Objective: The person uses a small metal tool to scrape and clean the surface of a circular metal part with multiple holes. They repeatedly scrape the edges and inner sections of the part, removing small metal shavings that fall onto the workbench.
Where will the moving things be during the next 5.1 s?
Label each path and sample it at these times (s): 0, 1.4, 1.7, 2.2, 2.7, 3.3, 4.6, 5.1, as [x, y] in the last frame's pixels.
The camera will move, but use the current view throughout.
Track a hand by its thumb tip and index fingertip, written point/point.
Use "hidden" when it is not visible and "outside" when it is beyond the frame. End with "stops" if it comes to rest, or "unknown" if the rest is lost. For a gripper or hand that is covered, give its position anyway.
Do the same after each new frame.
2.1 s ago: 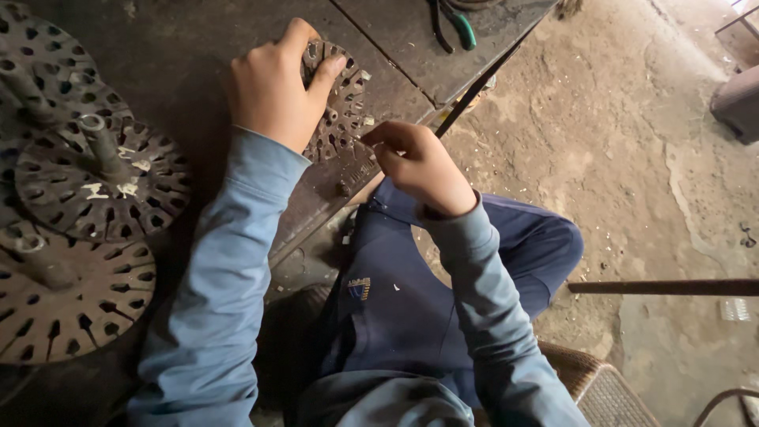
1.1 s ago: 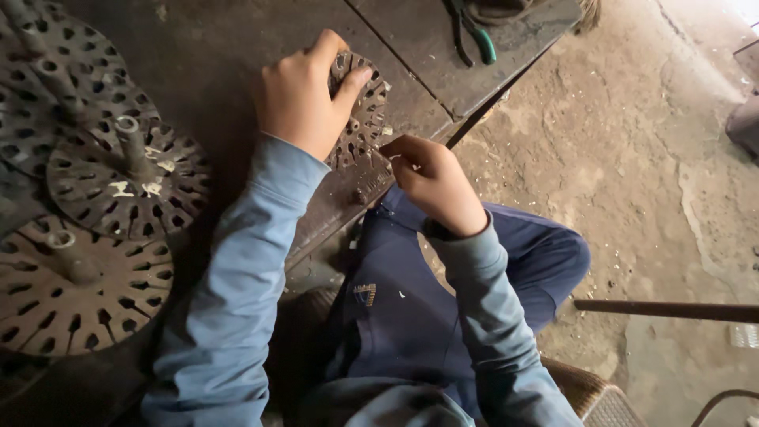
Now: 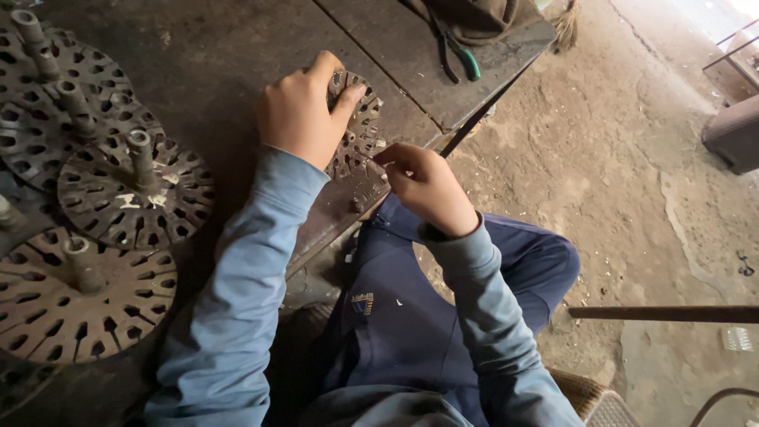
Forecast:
small slotted metal disc with shaft: [345, 125] [345, 125] [345, 127] [338, 125] [341, 131] [344, 132] [347, 140] [353, 139]
thin metal scraping blade: [375, 165] [362, 163] [372, 172] [364, 175] [360, 172] [367, 160] [371, 181] [377, 175]
left hand: [362, 85]/[335, 72] [360, 83]/[332, 77] [361, 84]/[333, 79] [355, 82]/[328, 78] [358, 85]/[331, 82] [362, 93]/[339, 81] [373, 118]/[356, 94] [377, 116]/[357, 91]
right hand: [393, 173]/[375, 160] [366, 187]/[364, 167] [373, 172]/[369, 159] [368, 182]/[365, 166] [353, 195]/[358, 175] [372, 189]/[373, 173] [389, 205]/[375, 181] [392, 198]/[386, 185]

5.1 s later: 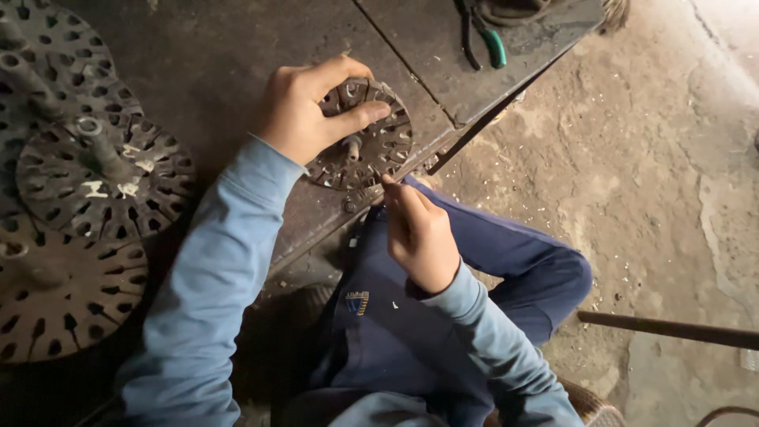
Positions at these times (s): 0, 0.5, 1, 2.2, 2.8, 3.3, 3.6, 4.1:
right hand: [393, 202]/[388, 188] [407, 217]/[388, 182] [397, 218]/[382, 172] [401, 205]/[381, 179] [407, 220]/[386, 184] [396, 217]/[382, 188] [394, 214]/[380, 191] [385, 218]/[374, 182]

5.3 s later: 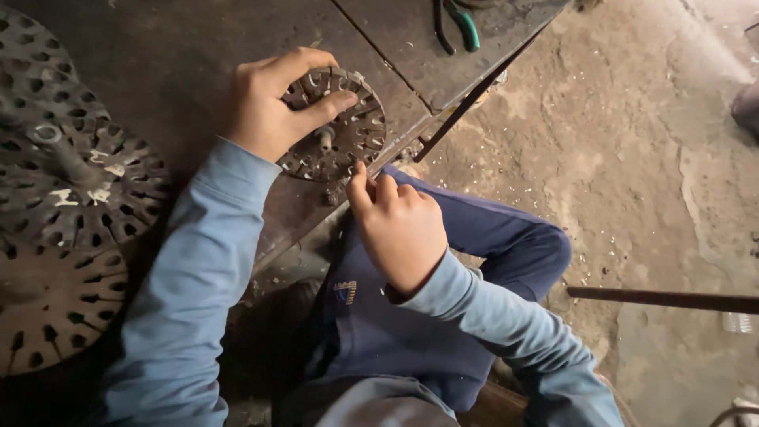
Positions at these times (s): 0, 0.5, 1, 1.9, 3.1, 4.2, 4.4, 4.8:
thin metal scraping blade: [355, 164] [355, 165] [358, 170] [358, 167] [363, 171] [318, 184] [358, 194] [366, 179]
left hand: [351, 98]/[330, 64] [343, 97]/[320, 65] [342, 99]/[315, 68] [337, 92]/[307, 70] [344, 98]/[319, 73] [336, 91]/[313, 62] [338, 97]/[311, 70] [337, 94]/[311, 71]
right hand: [377, 208]/[361, 172] [378, 210]/[359, 183] [382, 208]/[360, 174] [389, 206]/[361, 175] [387, 185]/[372, 179] [350, 201]/[334, 187] [375, 219]/[361, 199] [384, 208]/[373, 185]

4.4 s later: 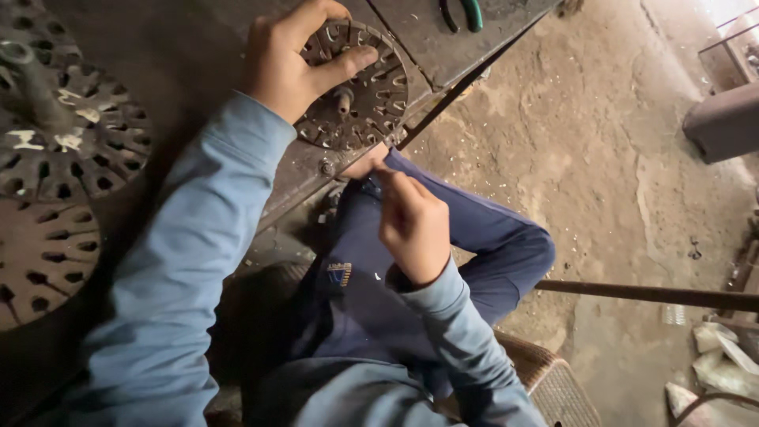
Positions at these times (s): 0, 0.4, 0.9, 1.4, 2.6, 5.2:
thin metal scraping blade: [374, 164] [384, 149] [380, 146] [382, 141] [383, 133] [367, 181]
left hand: [363, 58]/[339, 25] [364, 55]/[339, 26] [368, 57]/[345, 30] [365, 54]/[340, 27] [372, 41]/[349, 13] unknown
right hand: [388, 191]/[377, 168] [400, 180]/[391, 154] [390, 169]/[387, 155] [397, 179]/[389, 150] [390, 158]/[390, 141] [363, 221]/[358, 215]

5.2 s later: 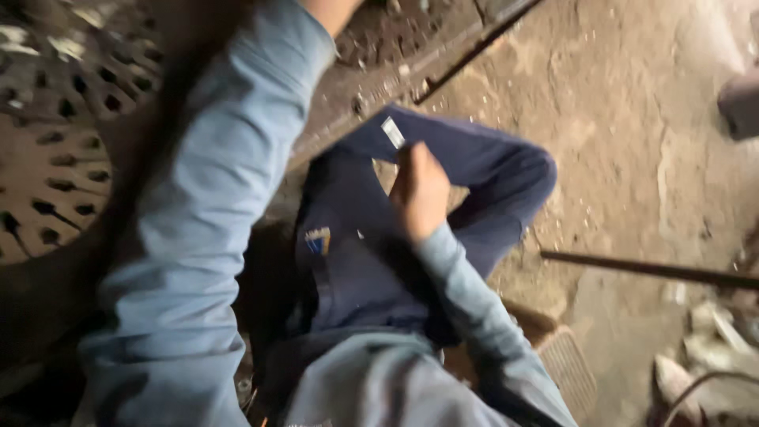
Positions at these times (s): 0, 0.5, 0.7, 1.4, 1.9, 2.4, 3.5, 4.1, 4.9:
thin metal scraping blade: [395, 134] [305, 210] [337, 191] [441, 127] [382, 86] [381, 67] [368, 56] hidden hidden
right hand: [386, 177]/[382, 169] [335, 205]/[326, 204] [348, 170]/[342, 141] [436, 141]/[422, 141] [409, 131]/[402, 98] [408, 117]/[391, 71] [416, 73]/[373, 58] [416, 61]/[381, 56] [410, 84]/[371, 51]

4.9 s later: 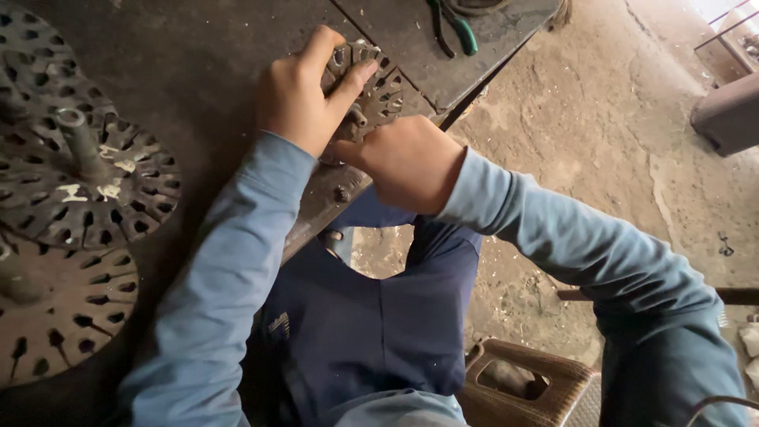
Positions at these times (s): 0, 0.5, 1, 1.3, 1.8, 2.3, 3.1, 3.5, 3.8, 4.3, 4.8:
thin metal scraping blade: hidden hidden [362, 160] [367, 157] [374, 151] [359, 173] [360, 177] [362, 182] [357, 185] [364, 177] [361, 174]
left hand: [373, 63]/[341, 42] [361, 63]/[330, 47] [367, 65]/[335, 48] [367, 65]/[336, 50] [368, 68]/[337, 49] [371, 74]/[341, 54] [371, 69]/[339, 52] [365, 76]/[336, 49] [351, 88]/[330, 27] [344, 84]/[340, 40] [348, 83]/[340, 44]
right hand: [382, 171]/[344, 152] [379, 161]/[331, 151] [388, 164]/[363, 152] [391, 179]/[353, 161] [398, 176]/[384, 163] [377, 191]/[369, 178] [377, 206]/[370, 176] [372, 199]/[370, 182] [363, 206]/[363, 188] [367, 187]/[362, 176] [373, 200]/[364, 182]

